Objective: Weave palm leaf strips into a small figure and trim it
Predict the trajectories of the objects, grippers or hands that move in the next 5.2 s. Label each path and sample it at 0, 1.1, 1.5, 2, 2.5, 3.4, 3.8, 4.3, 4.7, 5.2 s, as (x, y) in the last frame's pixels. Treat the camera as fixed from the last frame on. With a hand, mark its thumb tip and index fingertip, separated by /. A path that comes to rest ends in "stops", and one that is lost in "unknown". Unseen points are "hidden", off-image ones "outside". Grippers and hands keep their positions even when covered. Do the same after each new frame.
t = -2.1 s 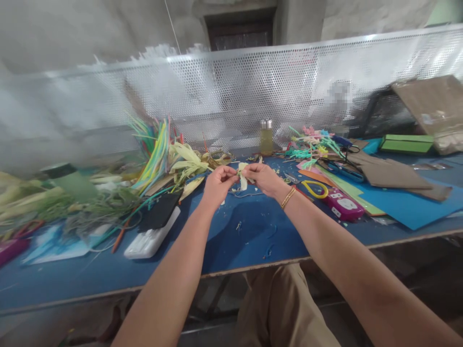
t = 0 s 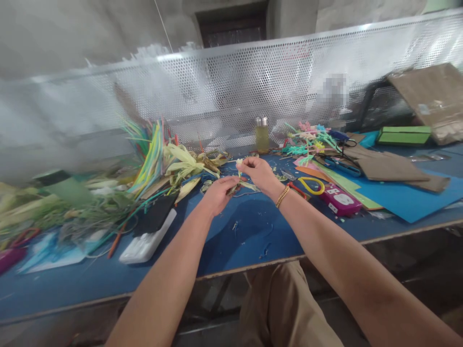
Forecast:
pale green woven leaf figure: (239, 177) (234, 182) (234, 180) (230, 175) (229, 174) (229, 171) (234, 179) (234, 180) (232, 176) (230, 175)
left hand: (243, 180)/(244, 180) (238, 182)/(235, 184) (237, 178)/(234, 177) (232, 172)/(233, 171) (236, 177)/(234, 173) (234, 175)/(229, 175) (240, 183)/(237, 186) (238, 183)/(235, 187) (235, 180)/(234, 175) (235, 177)/(232, 173)
right hand: (237, 165)/(242, 170) (242, 173)/(243, 176) (244, 170)/(244, 171) (236, 181)/(238, 178) (237, 177)/(237, 179) (240, 175)/(240, 179) (233, 177)/(233, 176) (232, 177)/(231, 180) (244, 167)/(243, 168) (230, 188)/(235, 188)

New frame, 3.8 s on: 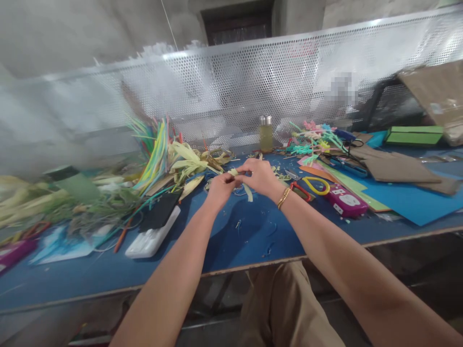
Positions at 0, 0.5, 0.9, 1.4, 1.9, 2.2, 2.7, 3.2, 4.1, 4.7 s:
left hand: (244, 182)/(241, 185) (241, 182)/(239, 186) (239, 178)/(237, 174) (238, 176)/(236, 172) (240, 175)/(240, 178) (235, 172)/(233, 172) (239, 176)/(235, 176) (243, 181)/(238, 178) (244, 181)/(241, 181) (238, 173)/(239, 177)
right hand: (237, 176)/(237, 174) (236, 175)/(234, 179) (248, 166)/(247, 167) (234, 186)/(238, 187) (241, 179)/(240, 188) (238, 174)/(242, 181) (241, 172)/(241, 177) (237, 170)/(240, 178) (238, 176)/(241, 166) (241, 168)/(242, 166)

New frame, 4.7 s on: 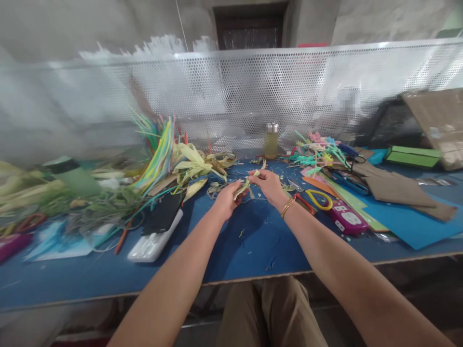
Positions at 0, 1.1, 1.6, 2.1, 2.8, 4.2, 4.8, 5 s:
right hand: (248, 178)/(249, 175) (245, 178)/(249, 184) (245, 177)/(246, 181) (243, 186)/(249, 179) (250, 185)/(248, 188) (250, 182)/(248, 182) (249, 186)/(247, 187) (249, 186)/(247, 189)

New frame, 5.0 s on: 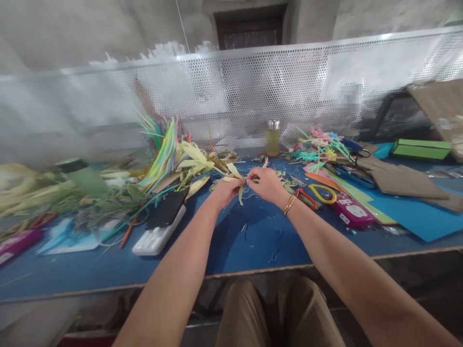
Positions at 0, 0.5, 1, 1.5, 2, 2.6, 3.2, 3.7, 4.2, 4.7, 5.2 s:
pale green woven leaf figure: (239, 180) (242, 183) (249, 180) (248, 182) (250, 178) (250, 179) (252, 184) (252, 185) (243, 175) (239, 174) (238, 174)
right hand: (250, 181)/(249, 183) (249, 176)/(247, 179) (249, 172)/(250, 177) (247, 173)/(249, 177) (260, 169)/(259, 167) (250, 176)/(250, 175) (251, 168)/(250, 177) (250, 168)/(250, 179) (246, 185)/(253, 186) (244, 182)/(243, 188) (245, 177)/(247, 187)

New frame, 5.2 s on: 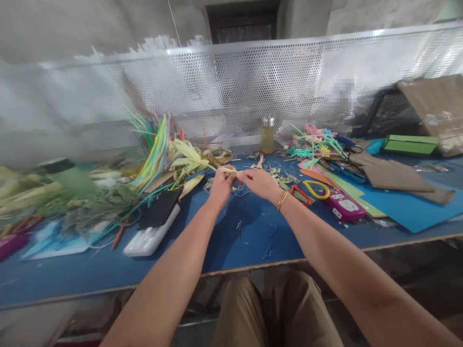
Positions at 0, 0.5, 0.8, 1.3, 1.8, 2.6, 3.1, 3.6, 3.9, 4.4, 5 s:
pale green woven leaf figure: (232, 172) (242, 177) (243, 176) (246, 175) (239, 169) (245, 171) (244, 172) (235, 175) (235, 174) (242, 172) (241, 174)
left hand: (237, 174)/(234, 170) (247, 180)/(244, 177) (246, 179)/(246, 176) (248, 179)/(246, 179) (238, 173)/(237, 177) (241, 170)/(246, 177) (249, 179)/(247, 179) (241, 177)/(239, 180) (241, 178)/(240, 182) (247, 178)/(247, 185) (247, 178)/(248, 185)
right hand: (239, 174)/(242, 185) (243, 170)/(245, 178) (243, 170)/(246, 172) (243, 170)/(249, 170) (240, 177)/(240, 168) (244, 169)/(246, 170) (242, 171)/(248, 177) (234, 176)/(235, 180) (234, 177)/(234, 178) (242, 170)/(242, 177) (241, 175)/(243, 181)

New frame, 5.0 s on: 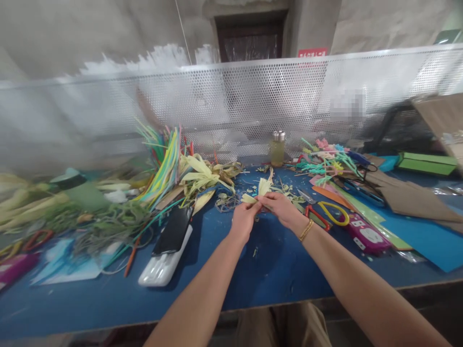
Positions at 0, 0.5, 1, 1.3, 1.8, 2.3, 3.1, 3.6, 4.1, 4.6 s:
pale green woven leaf figure: (258, 197) (256, 196) (260, 194) (260, 193) (263, 191) (263, 189) (259, 195) (258, 195) (258, 197) (254, 198)
left hand: (264, 202)/(264, 208) (260, 203)/(259, 206) (263, 202)/(262, 202) (255, 195)/(258, 202) (264, 205)/(262, 204) (256, 199)/(256, 195) (261, 199)/(258, 202) (262, 199)/(256, 197) (262, 200)/(258, 200) (253, 206)/(254, 207)
right hand: (258, 199)/(259, 203) (256, 199)/(260, 206) (259, 195)/(263, 203) (259, 194)/(266, 202) (262, 191)/(266, 199) (264, 190)/(266, 196) (260, 197)/(265, 199) (260, 195)/(264, 200) (259, 195)/(265, 201) (251, 204)/(253, 194)

